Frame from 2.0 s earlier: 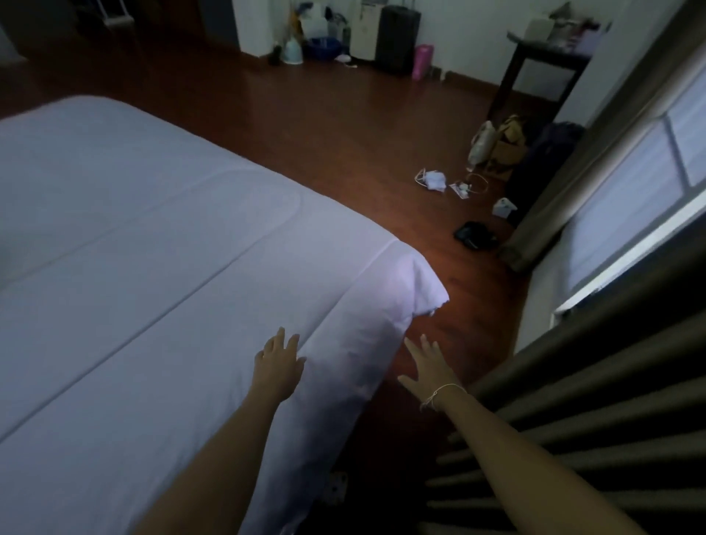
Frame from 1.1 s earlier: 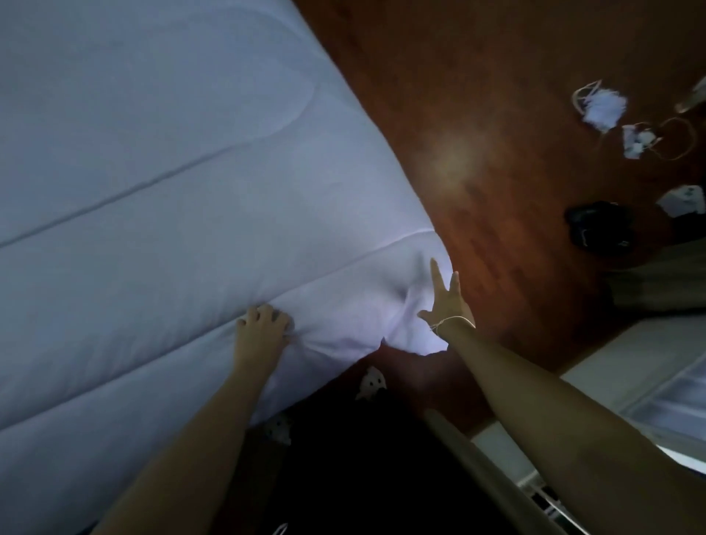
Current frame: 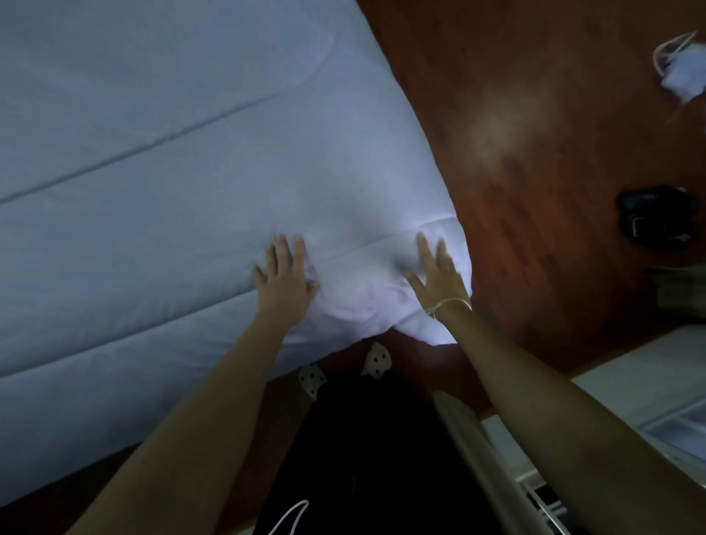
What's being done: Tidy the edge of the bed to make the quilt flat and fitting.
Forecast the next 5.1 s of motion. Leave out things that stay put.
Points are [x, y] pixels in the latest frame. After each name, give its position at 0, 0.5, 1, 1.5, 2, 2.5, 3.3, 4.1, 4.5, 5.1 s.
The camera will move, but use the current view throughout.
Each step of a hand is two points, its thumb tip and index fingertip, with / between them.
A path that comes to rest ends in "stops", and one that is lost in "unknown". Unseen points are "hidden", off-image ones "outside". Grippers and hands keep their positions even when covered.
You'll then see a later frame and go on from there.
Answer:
lavender quilt: [199, 199] [118, 128] [118, 128] [118, 128] [118, 128] [118, 128] [118, 128] [118, 128] [118, 128] outside
left hand: [316, 284]/[296, 239] [291, 270]/[294, 267] [325, 211]/[320, 205] [392, 146]/[355, 129] outside outside outside outside outside outside

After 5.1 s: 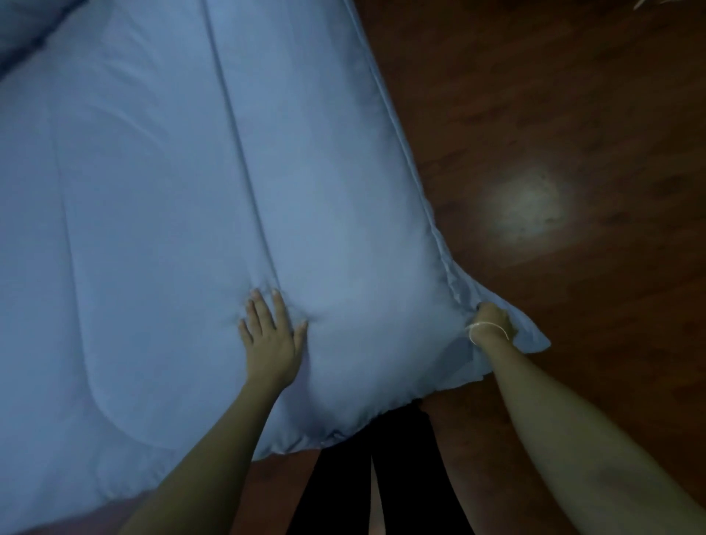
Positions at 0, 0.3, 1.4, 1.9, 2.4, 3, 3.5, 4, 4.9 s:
lavender quilt: [210, 232] [229, 249] [188, 273] [124, 165] stops
left hand: [304, 316]/[274, 299] [304, 318]/[273, 297] [347, 403]/[308, 343] [272, 437]/[228, 390] [234, 353]/[185, 302] outside outside outside outside
right hand: [473, 322]/[476, 314] [438, 280]/[439, 273] [450, 342]/[464, 319] [397, 376]/[414, 315] [445, 290]/[448, 203] outside outside outside outside

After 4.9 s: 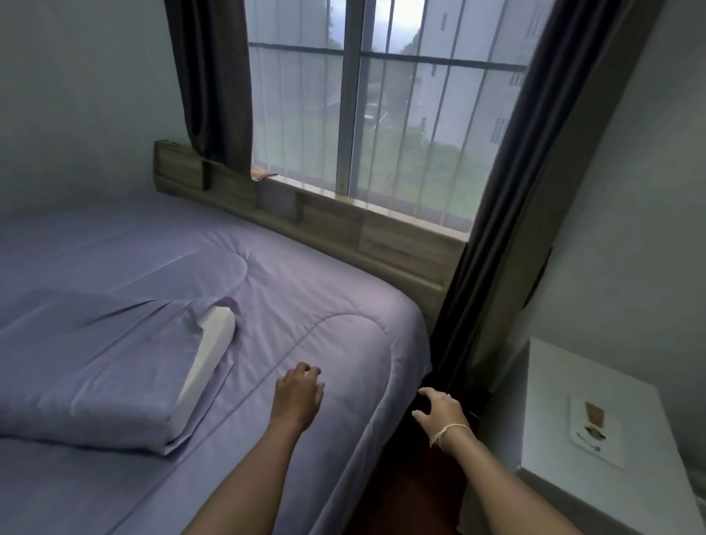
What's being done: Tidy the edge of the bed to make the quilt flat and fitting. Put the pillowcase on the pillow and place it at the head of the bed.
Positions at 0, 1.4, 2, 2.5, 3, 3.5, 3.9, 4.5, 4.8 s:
lavender quilt: [254, 331] [325, 287] [333, 291] [325, 298] [322, 301] [310, 304] [45, 510] stops
left hand: [322, 382]/[318, 372] [387, 312]/[384, 314] [398, 306]/[388, 309] [382, 315]/[363, 303] [366, 323]/[343, 318] [374, 327]/[348, 322] [363, 390]/[337, 362] [225, 409]/[200, 391] [197, 394]/[161, 384]
right hand: [412, 414]/[419, 392] [423, 320]/[424, 323] [406, 309]/[410, 310] [423, 328]/[425, 336] [413, 312]/[415, 320] [387, 317]/[390, 308] [407, 345]/[402, 319] [294, 339]/[284, 324] [248, 317]/[232, 298]

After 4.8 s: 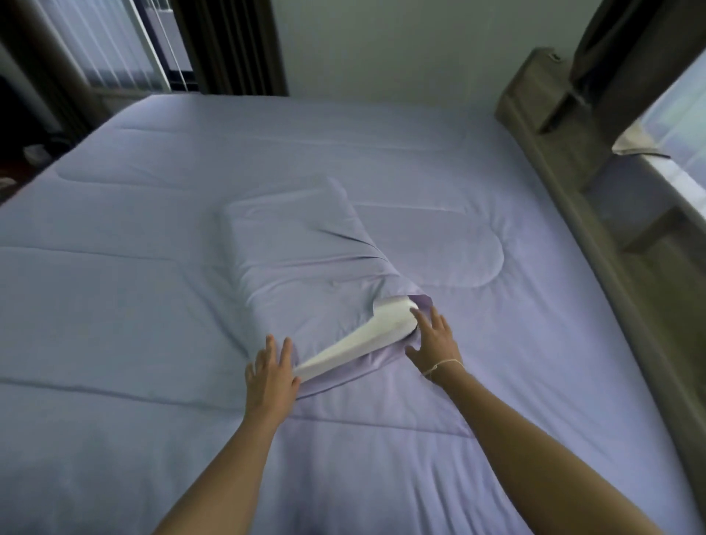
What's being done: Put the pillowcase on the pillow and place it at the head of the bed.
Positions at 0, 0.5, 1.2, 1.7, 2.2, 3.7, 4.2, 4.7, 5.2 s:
pillow in lavender pillowcase: [314, 278] [319, 282] [321, 302] [322, 338] [322, 362] [327, 359] stops
left hand: [297, 376]/[285, 338] [272, 379]/[259, 343] [237, 433]/[244, 409] [246, 463]/[245, 452] [222, 522]/[218, 507] [300, 334]/[287, 317] [300, 337]/[286, 319] [277, 386]/[261, 362] [292, 513]/[279, 447]
right hand: [409, 346]/[415, 308] [427, 330]/[420, 324] [454, 361]/[451, 358] [448, 425]/[460, 384] [458, 478]/[465, 487] [307, 267]/[310, 244] [323, 273]/[330, 249] [342, 338]/[352, 307] [366, 475]/[376, 426]

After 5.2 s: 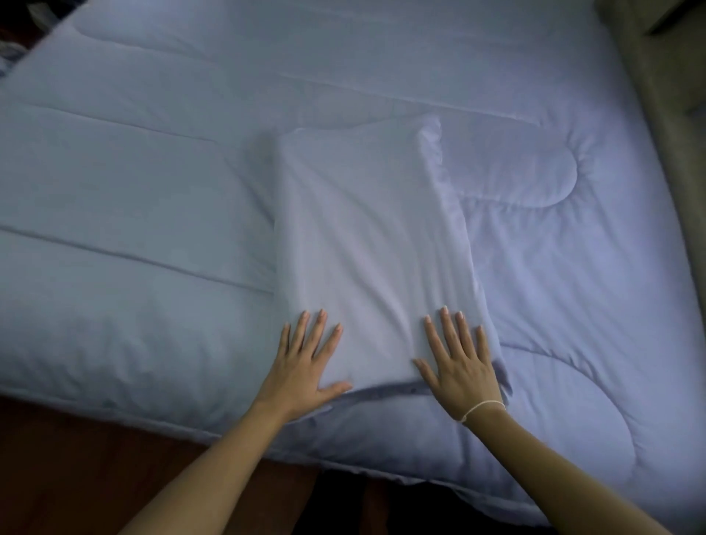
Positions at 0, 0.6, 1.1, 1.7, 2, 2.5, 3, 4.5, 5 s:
pillow in lavender pillowcase: [375, 259] [375, 259] [369, 261] [371, 262] [412, 290] [683, 363] outside outside outside
left hand: [348, 382]/[334, 327] [348, 387]/[354, 351] [307, 238]/[276, 238] [311, 233]/[293, 242] [346, 247]/[331, 254] [597, 290]/[566, 295] [684, 351]/[643, 357] outside outside
right hand: [420, 360]/[433, 319] [434, 351]/[440, 329] [433, 234]/[465, 224] [430, 231]/[437, 239] [484, 251]/[495, 263] outside outside outside outside

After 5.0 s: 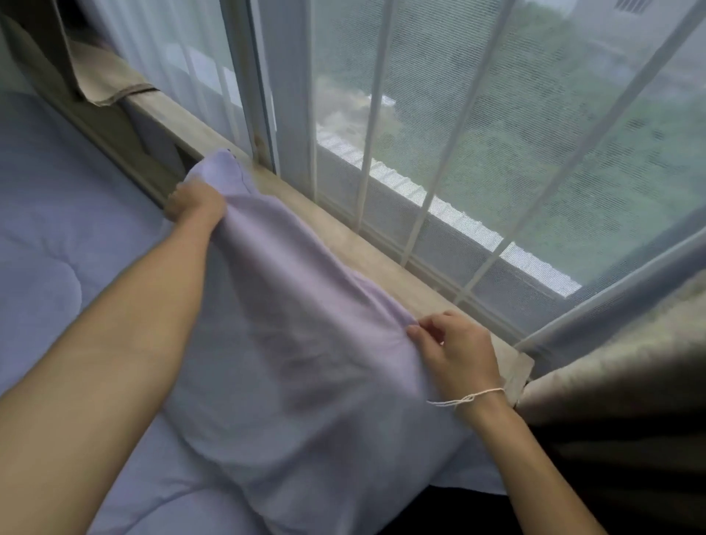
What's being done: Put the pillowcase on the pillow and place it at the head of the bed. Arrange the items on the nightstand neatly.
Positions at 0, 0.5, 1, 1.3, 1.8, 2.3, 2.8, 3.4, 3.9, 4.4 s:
pillow in lavender pillowcase: [303, 347] [313, 346] [318, 358] [314, 328] stops
left hand: [202, 190]/[189, 185] [177, 151]/[168, 159] [222, 175]/[203, 172] [157, 231]/[130, 225] [180, 354]/[152, 348] [206, 459]/[186, 416] outside outside outside outside
right hand: [412, 329]/[414, 337] [422, 290]/[421, 289] [403, 401]/[417, 342] [339, 391]/[358, 335] [337, 496]/[314, 457] outside/[308, 508] outside outside outside outside

